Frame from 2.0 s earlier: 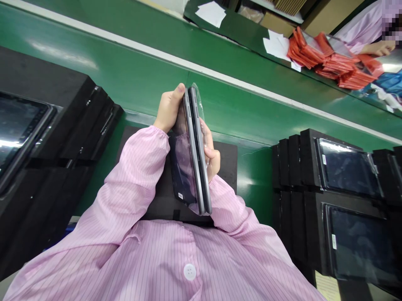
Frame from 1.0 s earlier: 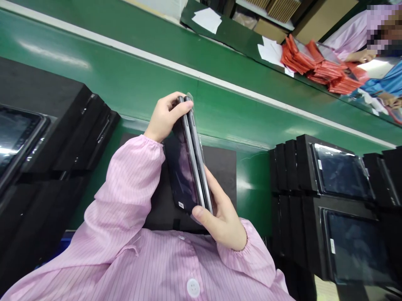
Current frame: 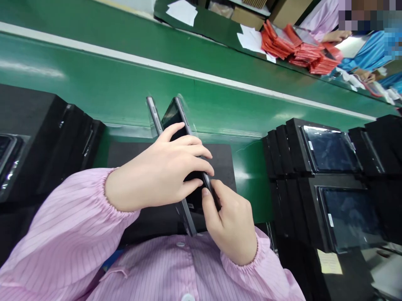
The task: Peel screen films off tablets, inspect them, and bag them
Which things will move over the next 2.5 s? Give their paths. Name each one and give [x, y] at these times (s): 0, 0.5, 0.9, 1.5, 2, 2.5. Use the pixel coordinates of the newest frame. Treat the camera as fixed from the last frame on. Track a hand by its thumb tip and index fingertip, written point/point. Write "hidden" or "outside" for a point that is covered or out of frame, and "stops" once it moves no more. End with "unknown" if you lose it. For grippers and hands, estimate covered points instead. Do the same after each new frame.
dark gray tablet with clear film: [183, 205] [179, 207] [150, 145] [160, 168] [167, 167] [165, 165]
dark gray tablet with clear film: [193, 159] [190, 164] [179, 161] [179, 157] stops
left hand: [201, 175]/[208, 178] [198, 179]/[202, 184] [175, 176]/[199, 181] [178, 173]/[198, 171] [181, 172]/[203, 163] [182, 176]/[201, 162]
right hand: [208, 189]/[206, 199] [202, 192]/[199, 203] [187, 207]/[182, 181] [191, 196]/[184, 180] [188, 196]/[185, 184] [185, 214]/[181, 176]

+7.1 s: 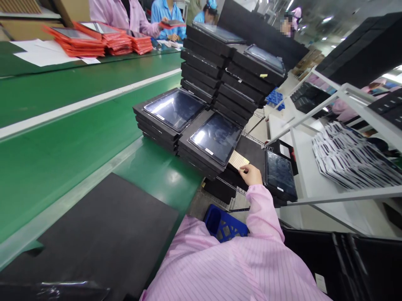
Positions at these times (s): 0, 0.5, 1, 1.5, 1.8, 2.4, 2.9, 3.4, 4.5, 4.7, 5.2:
right hand: [238, 168]/[241, 169] [249, 168]/[248, 166] [151, 200]/[159, 197] [13, 283]/outside outside outside [29, 279]/outside [23, 289]/outside outside outside outside

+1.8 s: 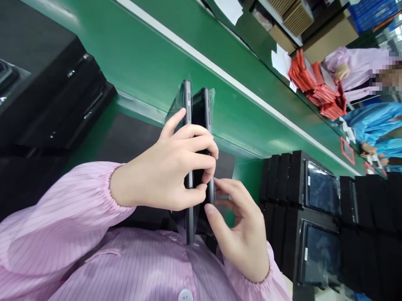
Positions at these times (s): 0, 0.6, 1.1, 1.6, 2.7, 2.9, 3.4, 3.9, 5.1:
dark gray tablet with clear film: [188, 163] [188, 162] [190, 163] [190, 163] [189, 163] [188, 163] [188, 163] [187, 163] [190, 171]
dark gray tablet with clear film: [205, 161] [206, 164] [207, 163] [207, 162] [206, 162] [205, 163] [205, 163] [205, 164] [202, 173]
left hand: [203, 178]/[203, 181] [204, 179]/[209, 184] [204, 176]/[211, 184] [202, 179]/[211, 186] [206, 177]/[214, 186] [205, 178]/[214, 186] [206, 177]/[214, 184] [205, 179]/[213, 184] [198, 164]/[224, 164]
right hand: [210, 202]/[209, 182] [210, 197]/[206, 212] [224, 195]/[219, 183] [223, 199]/[222, 203] [213, 201]/[216, 201] [212, 201]/[216, 200] [210, 195]/[210, 198] [211, 194]/[211, 195] [173, 225]/[192, 176]

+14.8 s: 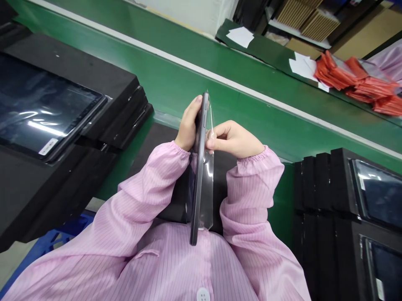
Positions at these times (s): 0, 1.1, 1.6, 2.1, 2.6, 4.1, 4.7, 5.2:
dark gray tablet with clear film: [199, 169] [231, 181] [232, 183] [234, 190] [237, 198] [231, 165] [230, 164] [234, 186]
left hand: [198, 91]/[204, 113] [269, 82]/[271, 94] [269, 119]/[273, 101] [298, 122]/[276, 114] [309, 141]/[289, 115] unknown
right hand: [202, 153]/[209, 154] [247, 147]/[284, 83] [246, 141]/[269, 79] [242, 163]/[270, 89] [242, 166]/[275, 100] [242, 164]/[242, 90] [246, 155]/[240, 87] [236, 192]/[245, 98]

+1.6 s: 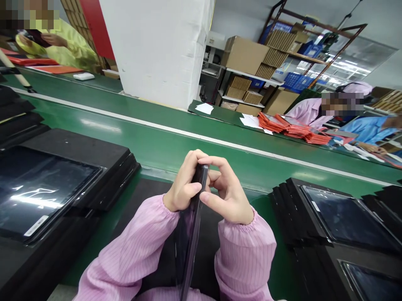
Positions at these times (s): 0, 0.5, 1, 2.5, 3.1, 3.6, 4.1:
dark gray tablet with clear film: [190, 230] [191, 235] [193, 241] [188, 217] [189, 215] [189, 232] [196, 250]
left hand: [203, 185]/[209, 169] [212, 188]/[210, 177] [218, 198]/[217, 178] [179, 149]/[195, 165] [181, 148]/[197, 163] [184, 153]/[195, 175] [191, 166]/[201, 191]
right hand: [197, 197]/[199, 164] [198, 212]/[200, 170] [199, 214]/[203, 175] [195, 214]/[190, 167] [197, 207]/[189, 164] [192, 236]/[191, 172] [203, 256]/[196, 191]

